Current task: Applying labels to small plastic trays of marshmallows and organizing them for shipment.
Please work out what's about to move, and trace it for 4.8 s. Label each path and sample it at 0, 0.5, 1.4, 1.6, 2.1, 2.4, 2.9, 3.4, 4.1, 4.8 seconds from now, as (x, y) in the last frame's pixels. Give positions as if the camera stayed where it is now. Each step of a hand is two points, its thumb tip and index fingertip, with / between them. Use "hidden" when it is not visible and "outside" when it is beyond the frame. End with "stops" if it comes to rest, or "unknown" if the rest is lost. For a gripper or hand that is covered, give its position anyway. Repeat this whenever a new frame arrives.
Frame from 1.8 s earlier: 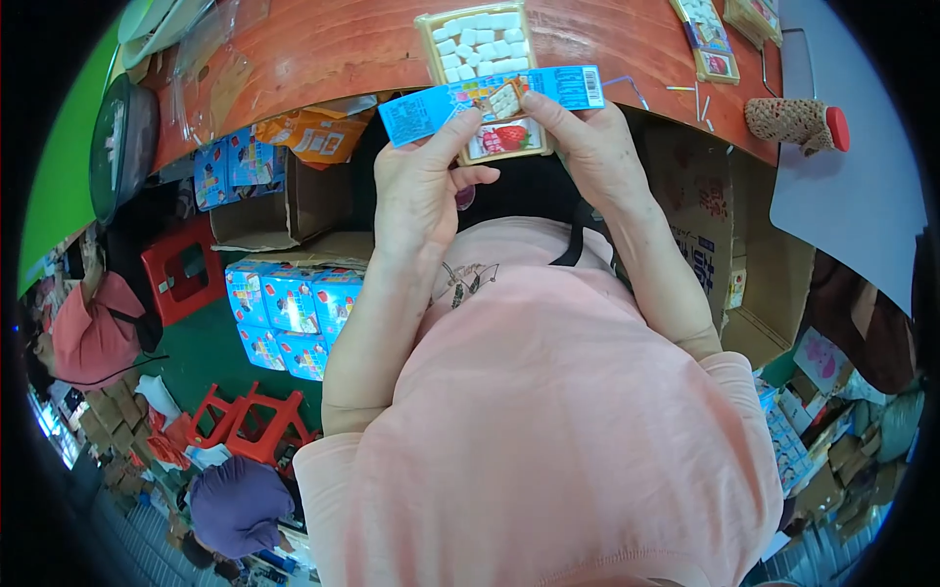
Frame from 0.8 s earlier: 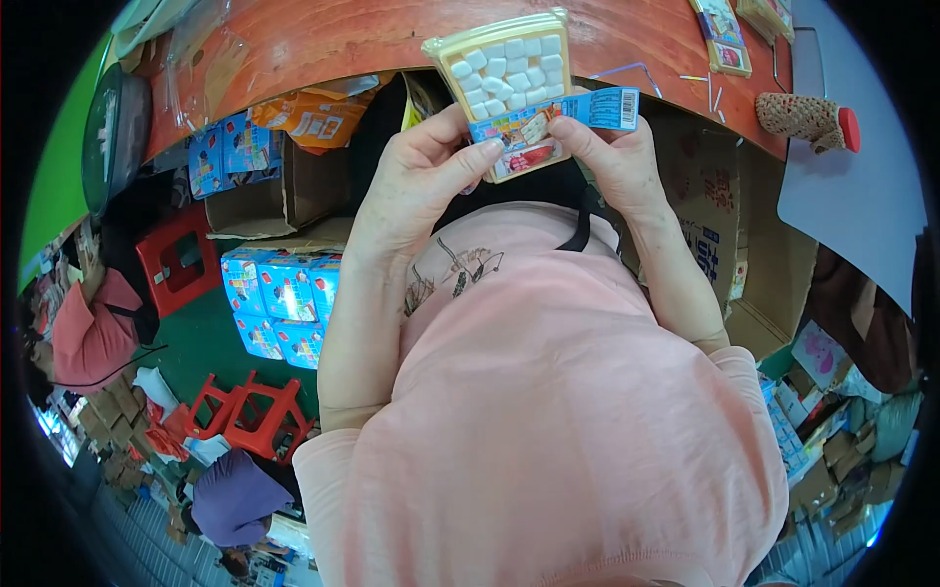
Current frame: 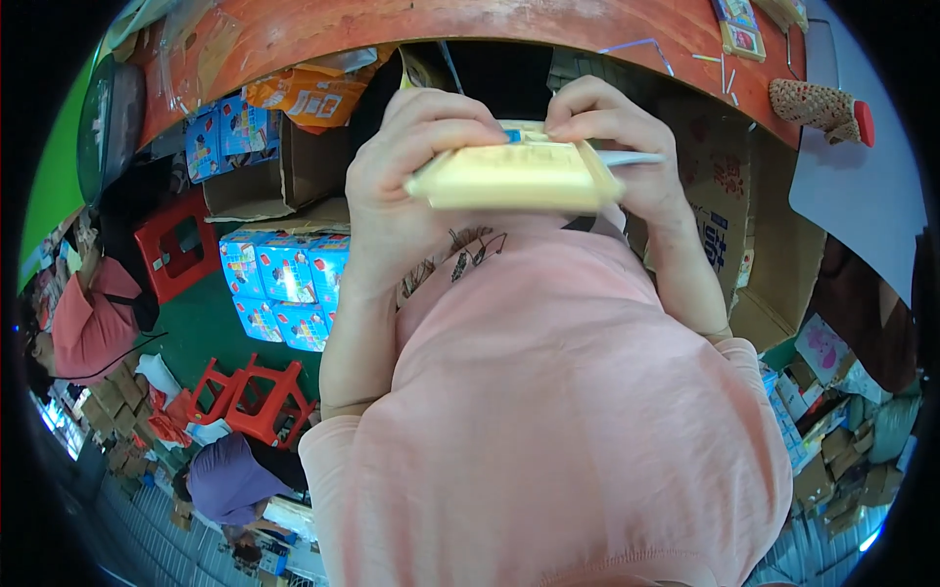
yellow marshmallow tray: (514, 169) (535, 239) (478, 43) outside outside (724, 5) stops
blue label strip: (517, 136) (538, 201) (504, 65) (607, 15) outside (728, 5) (737, 6) stops
colorful label sheet with yellow backing: (421, 70) (421, 70) (421, 70) (421, 70) (454, 88) (423, 121) (436, 136) (425, 145) (371, 170) (104, 101)
left hand: (501, 175)/(499, 139) (508, 241)/(525, 207) (498, 72)/(476, 41) (585, 38)/(567, 7) (448, 93)/(443, 74) (391, 125)/(378, 85) (421, 115)/(405, 88) (378, 138)/(348, 126) (455, 241)/(390, 161) (240, 151)/(212, 72)
right hand: (561, 179)/(553, 137) (572, 192)/(562, 184) (520, 117)/(557, 27) (603, 51)/outside (722, 15)/outside (741, 39)/(764, 28) (451, 124)/(473, 85) (489, 88)/(483, 84) (431, 148)/(417, 167) (185, 240)/(57, 210)

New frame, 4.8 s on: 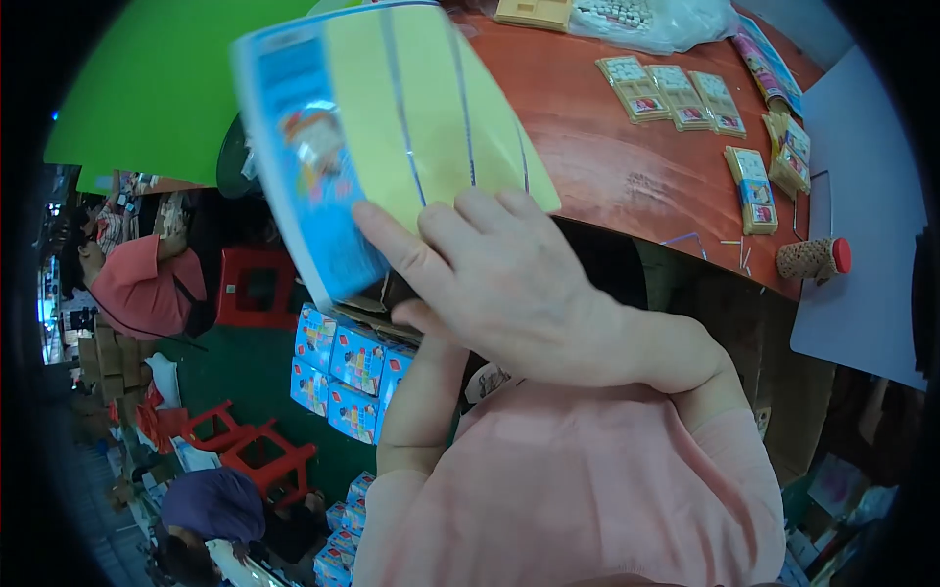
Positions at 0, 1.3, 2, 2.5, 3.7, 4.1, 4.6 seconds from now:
colorful label sheet with yellow backing: (394, 139) (539, 190) (529, 165) (539, 111) (527, 138) stops
blue label strip: (314, 158) (548, 108) (628, 65) (773, 102) (724, 178) (654, 184) (659, 192)
left hand: (464, 243)/(447, 177) (508, 123)/(510, 118) (468, 89)/(471, 89) (580, 64)/(573, 36) (712, 193)/(718, 191) (608, 163)/(631, 177) (620, 185)/(615, 192)
right hand: (429, 273)/(388, 183) (518, 116)/(519, 111) (687, 73)/(676, 63) (822, 149)/(817, 135) (705, 215)/(715, 203) (723, 193)/(715, 176) (701, 202)/(719, 169)

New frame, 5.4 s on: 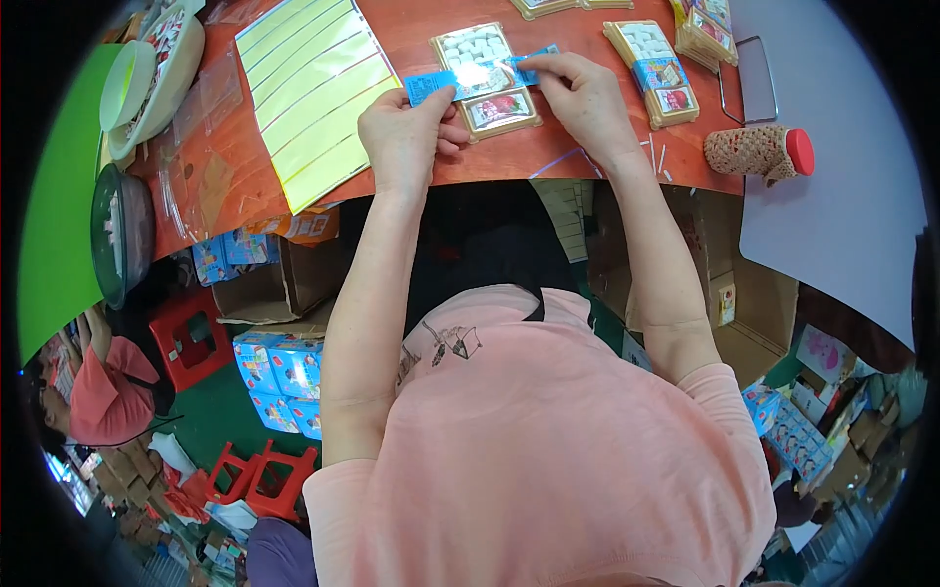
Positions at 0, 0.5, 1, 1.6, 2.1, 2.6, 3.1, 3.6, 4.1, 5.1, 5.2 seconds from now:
blue label strip: (482, 78) (479, 164) (490, 197) (496, 203) (489, 217) (500, 215) (486, 227) (488, 224) (485, 228) (504, 336) (504, 340)
yellow marshmallow tray: (486, 81) (473, 171) (482, 214) (483, 221) (474, 236) (484, 233) (467, 239) (469, 234) (466, 235) (513, 367) (513, 371)
left hand: (449, 87)/(445, 100) (444, 184)/(439, 181) (473, 197)/(499, 180) (490, 201)/(506, 182) (476, 223)/(487, 204) (449, 224)/(475, 206) (470, 223)/(483, 197) (481, 234)/(491, 212) (478, 240)/(463, 198) (473, 341)/(495, 335) (475, 346)/(496, 341)
right hand: (544, 74)/(527, 61) (511, 167)/(513, 143) (516, 194)/(519, 165) (525, 199)/(526, 169) (525, 209)/(524, 176) (543, 202)/(550, 159) (515, 220)/(500, 211) (521, 217)/(529, 180) (509, 226)/(533, 172) (538, 311)/(523, 302) (537, 316)/(522, 306)

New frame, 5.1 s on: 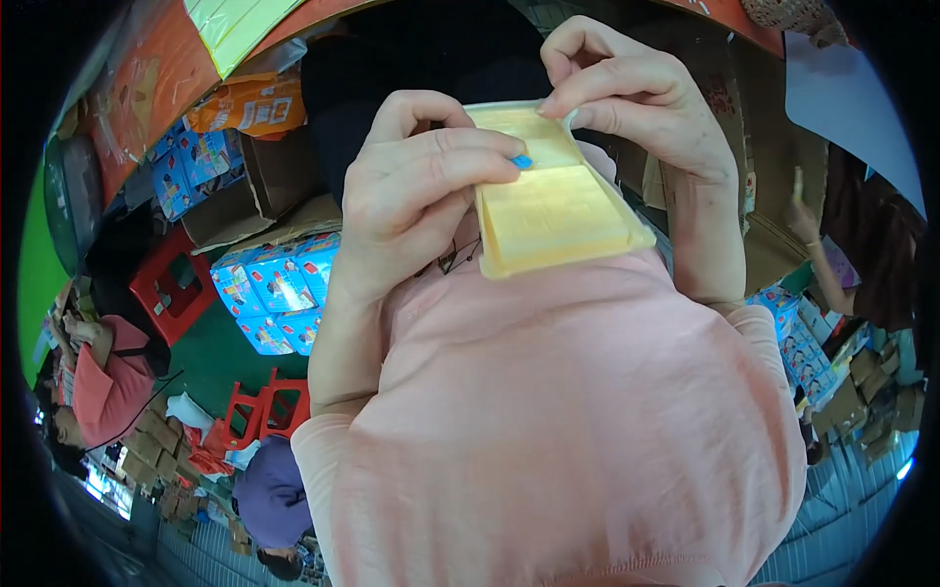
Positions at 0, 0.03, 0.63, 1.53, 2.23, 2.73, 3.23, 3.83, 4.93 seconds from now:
colorful label sheet with yellow backing: (238, 22) (238, 22) (238, 22) (238, 22) (238, 22) (238, 22) outside outside (396, 31)
blue label strip: (521, 161) (522, 165) (513, 167) (480, 137) outside outside outside stops
yellow marshmallow tray: (546, 191) (547, 196) (527, 201) (523, 175) outside hidden outside stops
left hand: (476, 178)/(508, 160) (478, 185)/(511, 166) (484, 193)/(507, 175) (484, 175)/(483, 142) outside outside outside (518, 37)/outside (362, 174)/(349, 134)
right hand: (568, 124)/(546, 112) (569, 131)/(546, 116) (542, 175)/(516, 153) (602, 272)/(518, 158) outside unknown

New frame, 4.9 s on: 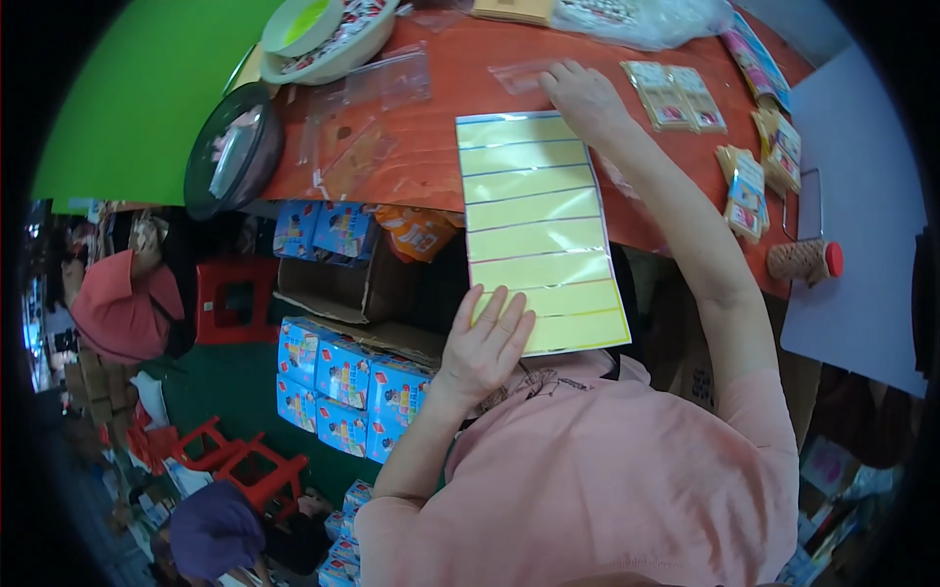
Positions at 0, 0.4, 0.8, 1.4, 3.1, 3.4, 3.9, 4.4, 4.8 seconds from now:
colorful label sheet with yellow backing: (539, 230) (552, 224) (501, 143) (576, 124) (548, 167) (548, 168) (544, 167) (540, 148) (538, 123)
blue label strip: hidden hidden hidden (598, 196) (551, 213) (563, 212) (563, 210) (543, 191) (586, 156)
clear plastic lid: (524, 75) (391, 74) hidden hidden hidden hidden hidden hidden hidden
left hand: (519, 336)/(528, 309) (530, 328)/(535, 300) (393, 221)/(390, 207) (488, 204)/(497, 214) (501, 236)/(500, 230) (504, 234)/(503, 228) (505, 233)/(504, 230) (491, 230)/(490, 225) (551, 206)/(542, 191)
right hand: (555, 95)/(547, 85) (426, 81)/(412, 73) (606, 114)/(582, 116) (621, 135)/(625, 132) (552, 215)/(545, 202) (517, 228)/(512, 218) (512, 226)/(513, 220) (550, 174)/(545, 175) (617, 136)/(602, 131)

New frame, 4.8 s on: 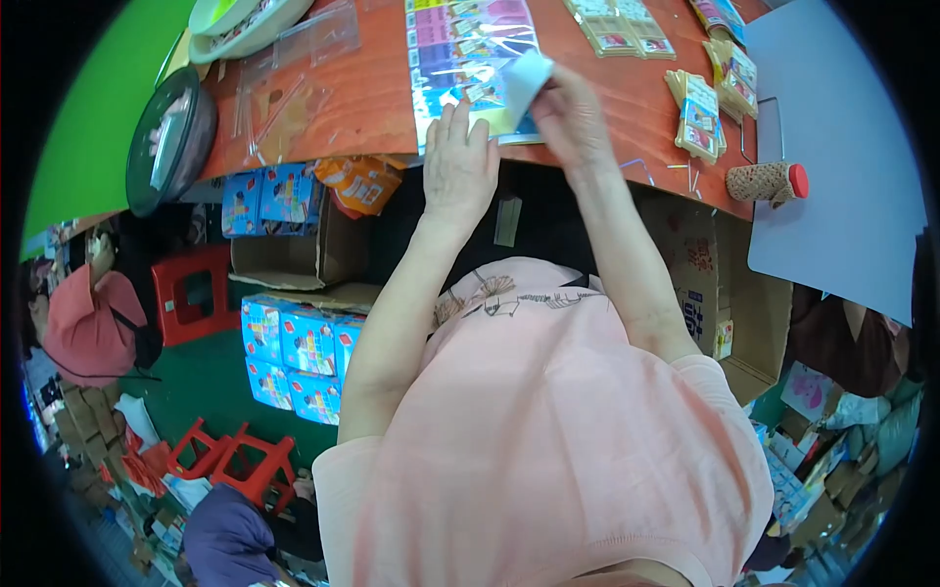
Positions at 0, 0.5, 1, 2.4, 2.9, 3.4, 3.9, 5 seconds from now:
yellow marshmallow tray: (601, 25) (601, 25) (587, 20) (590, 81) (590, 81) (579, 98) (561, 132) (564, 142)
blue label strip: (524, 84) (605, 57) (489, 43) (589, 71) (591, 82) (581, 103) (561, 136) (564, 149)
left hand: (491, 138)/(480, 123) (573, 66)/(579, 72) (449, 30)/(468, 38) (543, 54)/(539, 70) (562, 74)/(537, 78) (548, 100)/(544, 107) (554, 143)/(522, 142) (553, 159)/(521, 147)
right hand: (556, 61)/(540, 58) (584, 94)/(594, 79) (573, 26)/(583, 17) (636, 67)/(631, 62) (621, 77)/(628, 74) (605, 97)/(613, 88) (588, 132)/(597, 120) (607, 138)/(602, 122)

